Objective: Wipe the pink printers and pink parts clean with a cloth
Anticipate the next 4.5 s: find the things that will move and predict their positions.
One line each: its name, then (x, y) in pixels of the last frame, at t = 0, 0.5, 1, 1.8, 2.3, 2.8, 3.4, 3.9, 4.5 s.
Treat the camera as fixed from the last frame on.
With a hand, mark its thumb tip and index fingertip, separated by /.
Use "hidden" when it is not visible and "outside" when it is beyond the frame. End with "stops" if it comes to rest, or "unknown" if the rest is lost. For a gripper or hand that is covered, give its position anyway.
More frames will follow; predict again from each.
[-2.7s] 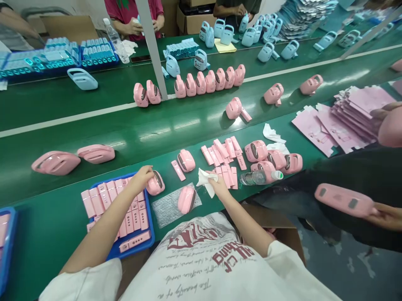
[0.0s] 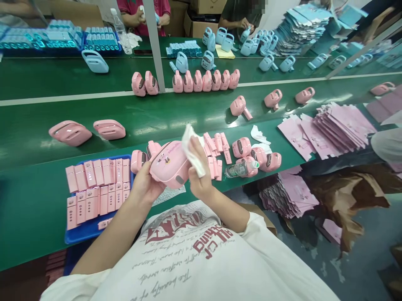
white cloth: (193, 150) (201, 163) (186, 158) (182, 146) (192, 147) (196, 153) (200, 147) (173, 129) (176, 137)
pink printer with handle: (170, 165) (175, 166) (174, 165) (173, 164) (169, 159) (174, 160) (146, 104) (153, 110) (153, 110)
pink printer with handle: (110, 130) (110, 130) (110, 130) (110, 130) (110, 130) (110, 130) (110, 130) (119, 121) (128, 113)
small pink rectangular part: (196, 146) (196, 146) (196, 146) (196, 146) (195, 144) (194, 142) (196, 128) (167, 113) (167, 113)
right hand: (187, 171)/(178, 150) (201, 161)/(182, 148) (185, 177)/(174, 154) (187, 151)/(178, 147) (193, 157)/(184, 145) (195, 148)/(195, 147) (198, 139)/(201, 140) (172, 125)/(175, 125) (175, 132)/(174, 134)

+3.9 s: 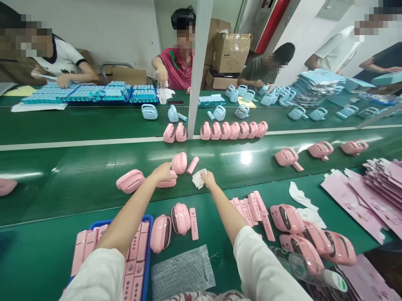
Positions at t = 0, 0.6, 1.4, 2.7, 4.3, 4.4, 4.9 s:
white cloth: (199, 178) (207, 198) (208, 288) (172, 218) (190, 255) (194, 247) outside
pink printer with handle: (163, 186) (170, 191) outside outside outside outside outside
right hand: (199, 174)/(201, 173) (208, 192)/(204, 191) outside/(192, 295) (169, 216)/(169, 215) (193, 257)/(182, 246) (197, 252)/(185, 241) outside

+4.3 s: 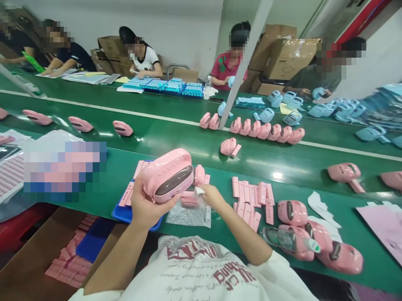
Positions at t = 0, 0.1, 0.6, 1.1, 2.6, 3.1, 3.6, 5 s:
white cloth: (200, 192) (206, 178) (198, 181) (188, 183) (208, 171) (189, 174) (234, 174) (225, 175)
pink printer with handle: (168, 176) (173, 178) (198, 168) hidden hidden (216, 167) (215, 179) (195, 141)
small pink rectangular part: (236, 186) (236, 186) (236, 186) (236, 186) (236, 186) (236, 186) (236, 186) (228, 166)
left hand: (178, 195)/(154, 171) (182, 194)/(158, 168) (192, 183)/(179, 159) unknown
right hand: (202, 193)/(196, 186) (207, 180)/(201, 174) (197, 201)/(188, 179) (192, 199)/(183, 186) (210, 190)/(202, 172) (197, 190)/(188, 179) (233, 169)/(216, 162) (222, 176)/(226, 174)

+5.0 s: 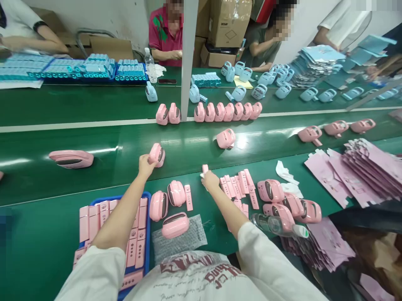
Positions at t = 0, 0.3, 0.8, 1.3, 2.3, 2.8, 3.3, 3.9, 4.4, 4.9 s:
white cloth: (203, 176) (190, 171) (201, 195) (205, 216) (233, 235) (234, 209) (231, 220) (237, 209) (228, 191) (194, 225)
pink printer with handle: (177, 193) (177, 193) (181, 196) (181, 218) (194, 242) (204, 238) (225, 279) (213, 253) (194, 252) hidden
pink printer with handle: (156, 155) (170, 160) stops
small pink rectangular part: (205, 170) (184, 160) stops
left hand: (157, 162)/(153, 158) (160, 181)/(164, 169) (170, 189)/(178, 183) (186, 219)/(173, 216) (187, 230)/(196, 208) unknown
right hand: (202, 179)/(204, 174) (191, 163)/(190, 167) (199, 198)/(193, 189) (202, 235)/(193, 209) outside/(206, 236) (241, 218)/(208, 200) (222, 238)/(210, 217) (245, 218)/(220, 202) (249, 191)/(227, 178) (191, 256)/(179, 237)

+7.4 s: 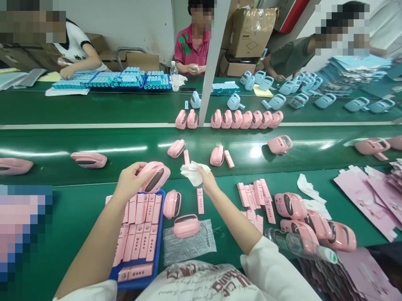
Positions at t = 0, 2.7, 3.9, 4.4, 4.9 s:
white cloth: (193, 172) hidden (202, 221) (192, 216) (202, 226)
pink printer with handle: (153, 176) (145, 272) (164, 275) (152, 238) (165, 230)
left hand: (156, 170)/(152, 168) (119, 223)/(139, 218) (150, 253)/(153, 248) unknown

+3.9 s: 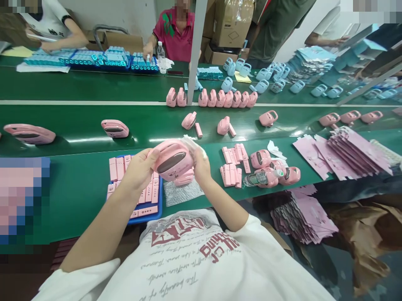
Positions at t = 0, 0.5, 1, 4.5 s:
white cloth: (195, 147) (187, 141) (195, 157) (228, 171)
pink printer with handle: (173, 161) (164, 146) (171, 147) (165, 115)
pink printer with handle: (115, 128) (115, 128) (115, 128) (156, 154)
right hand: (195, 146)/(186, 141) (179, 151)/(175, 142) (189, 156)/(182, 155) (229, 162)/(227, 163)

